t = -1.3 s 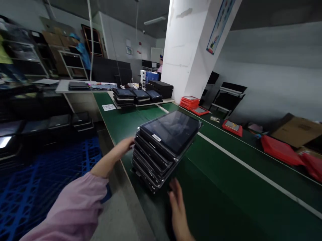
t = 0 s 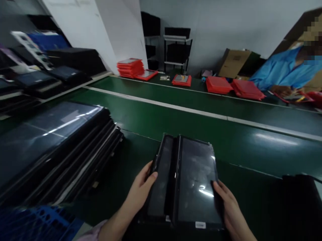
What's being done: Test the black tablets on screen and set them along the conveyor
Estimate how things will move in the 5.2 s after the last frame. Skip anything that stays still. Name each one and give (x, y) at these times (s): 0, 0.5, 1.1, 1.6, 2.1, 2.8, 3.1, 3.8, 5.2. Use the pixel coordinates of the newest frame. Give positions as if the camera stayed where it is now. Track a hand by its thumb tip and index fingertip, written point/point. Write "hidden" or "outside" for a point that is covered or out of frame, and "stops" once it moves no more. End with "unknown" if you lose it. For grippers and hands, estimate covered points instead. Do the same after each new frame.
black tablet: (185, 171) (208, 184) (207, 182) (207, 182) (203, 179) (205, 171) stops
black tablet: (161, 178) (162, 171) (163, 168) (161, 168) (162, 168) (165, 165) stops
left hand: (157, 167)/(156, 159) (172, 156)/(170, 145) (182, 149)/(177, 143) (161, 142)/(158, 136) (146, 152)/(148, 148) (151, 154)/(151, 145) (165, 157)/(152, 140) (153, 160)/(143, 150) (150, 156)/(147, 150)

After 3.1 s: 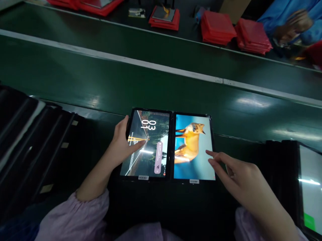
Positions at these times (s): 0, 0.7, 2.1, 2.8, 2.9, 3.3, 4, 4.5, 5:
left hand: (145, 137)/(127, 116) (127, 144)/(117, 130) (123, 139)/(120, 131) stops
right hand: (211, 159)/(206, 162) (194, 192)/(187, 167) (176, 157)/(172, 148) (176, 156)/(173, 151) (175, 156)/(172, 151) (187, 152)/(181, 146) (185, 152)/(180, 144) (190, 149)/(184, 144) (195, 153)/(191, 146)

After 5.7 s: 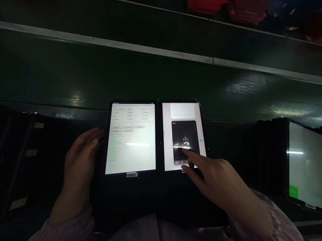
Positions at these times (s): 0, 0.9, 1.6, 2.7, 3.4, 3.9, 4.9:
left hand: (103, 138)/(99, 130) (104, 137)/(99, 129) (104, 138)/(102, 130) (122, 155)/(101, 127) (120, 159)/(104, 130) (112, 166)/(102, 133) (108, 166)/(99, 133)
right hand: (186, 160)/(182, 153) (202, 130)/(197, 130) (206, 132)/(199, 136) (191, 162)/(184, 172) (166, 148)/(164, 148) (193, 148)/(186, 155) (176, 114)/(170, 110)

